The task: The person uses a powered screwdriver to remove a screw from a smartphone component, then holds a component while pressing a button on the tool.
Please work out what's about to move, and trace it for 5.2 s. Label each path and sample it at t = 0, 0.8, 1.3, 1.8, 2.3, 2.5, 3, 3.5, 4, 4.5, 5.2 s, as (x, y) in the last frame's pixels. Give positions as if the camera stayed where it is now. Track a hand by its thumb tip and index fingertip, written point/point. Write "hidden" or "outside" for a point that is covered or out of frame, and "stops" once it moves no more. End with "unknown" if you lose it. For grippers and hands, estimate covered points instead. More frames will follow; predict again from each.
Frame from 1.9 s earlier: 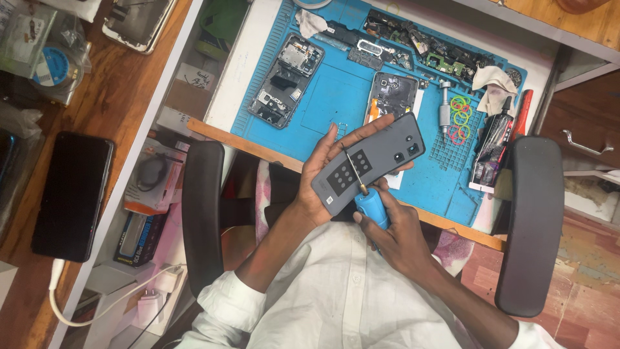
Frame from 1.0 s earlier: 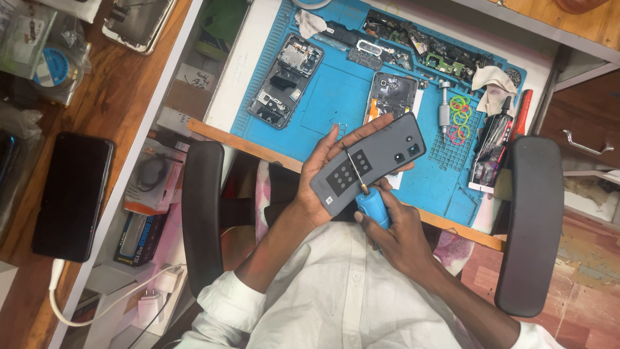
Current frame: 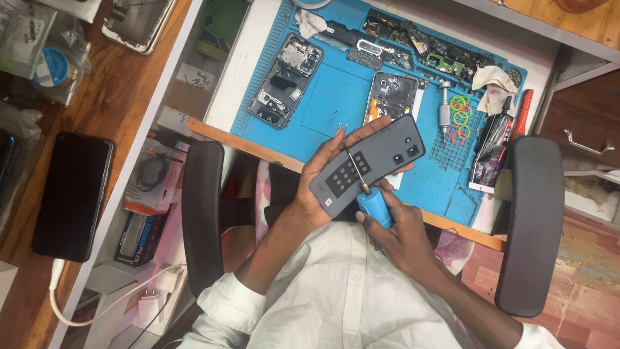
left hand: (337, 127)/(389, 120) (347, 154)/(385, 124) (325, 128)/(385, 120) (323, 125)/(387, 120) (325, 124)/(386, 123) (327, 127)/(386, 120) (327, 128)/(385, 121) (330, 129)/(382, 121) (331, 132)/(384, 126) (329, 136)/(376, 136) (328, 138)/(375, 137)

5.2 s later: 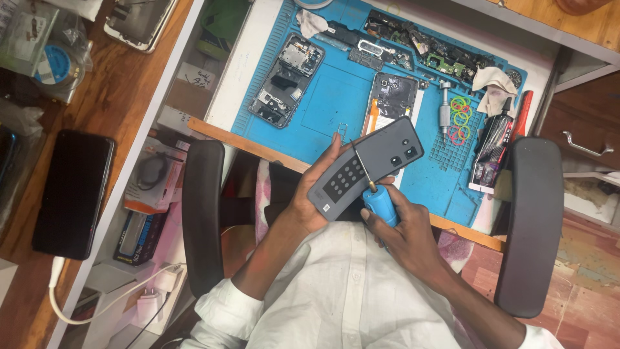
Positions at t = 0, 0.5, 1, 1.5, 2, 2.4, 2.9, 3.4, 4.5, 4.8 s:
grey phone back cover: (364, 165) (364, 166) (363, 167) (363, 168) (360, 171) (358, 193) (354, 155) (340, 140) (338, 144) (337, 144)
blue powered screwdriver: (380, 207) (381, 206) (382, 207) (383, 206) (390, 205) (452, 181) (426, 198) (407, 210) (403, 206) (403, 206)
left hand: (330, 138)/(377, 137) (331, 139)/(374, 138) (332, 142)/(375, 139) (330, 144)/(374, 142) (324, 141)/(375, 135) (336, 192)/(378, 142) (383, 179)/(371, 126) (378, 158)/(381, 120) (382, 160)/(377, 129) (381, 159)/(374, 127)
right hand: (365, 212)/(366, 196) (366, 212)/(368, 195) (366, 213)/(367, 200) (368, 213)/(370, 206) (372, 213)/(377, 191) (414, 183)/(439, 161) (397, 193)/(414, 173) (394, 219)/(393, 191) (387, 214)/(390, 192) (388, 215)/(389, 190)

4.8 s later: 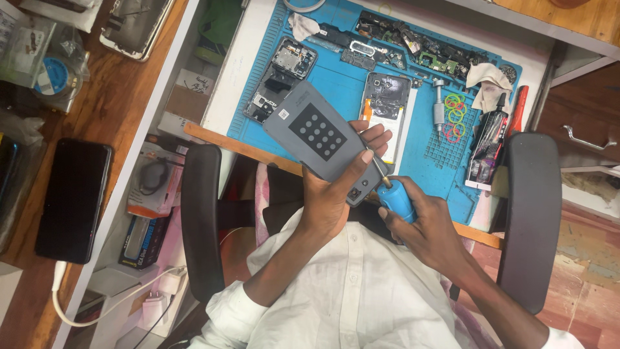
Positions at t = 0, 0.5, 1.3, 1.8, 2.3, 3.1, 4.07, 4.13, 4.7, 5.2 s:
grey phone back cover: (325, 142) (323, 144) (324, 144) (321, 146) (318, 146) (321, 151) (318, 151) (318, 151) (314, 152) (314, 156)
left hand: (369, 155)/(362, 124) (365, 153)/(360, 124) (366, 154)/(356, 126) (364, 155)/(353, 125) (362, 155)/(349, 121) (372, 167)/(355, 127) (368, 154)/(346, 114) (369, 156)/(345, 116) (367, 169)/(344, 117) (369, 166)/(343, 132)

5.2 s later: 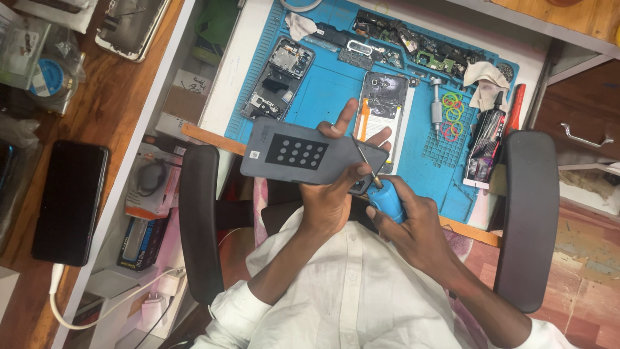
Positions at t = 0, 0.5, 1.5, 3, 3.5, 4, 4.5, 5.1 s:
grey phone back cover: (314, 157) (313, 160) (313, 162) (313, 165) (308, 163) (312, 161) (309, 158) (339, 122)
blue powered screwdriver: (386, 203) (393, 194) (382, 199) (380, 199) (381, 199) (390, 194) (391, 195) (391, 214)
left hand: (369, 167)/(343, 133) (369, 163)/(345, 136) (365, 153)/(344, 133) (363, 154)/(343, 136) (363, 153)/(338, 135) (366, 162)/(342, 134) (361, 157)/(339, 127) (357, 142)/(365, 131)
right hand: (370, 210)/(370, 188) (378, 201)/(379, 177) (367, 206)/(367, 183) (365, 205)/(367, 185) (365, 208)/(369, 186) (377, 202)/(380, 177) (379, 204)/(383, 178) (385, 198)/(366, 184)

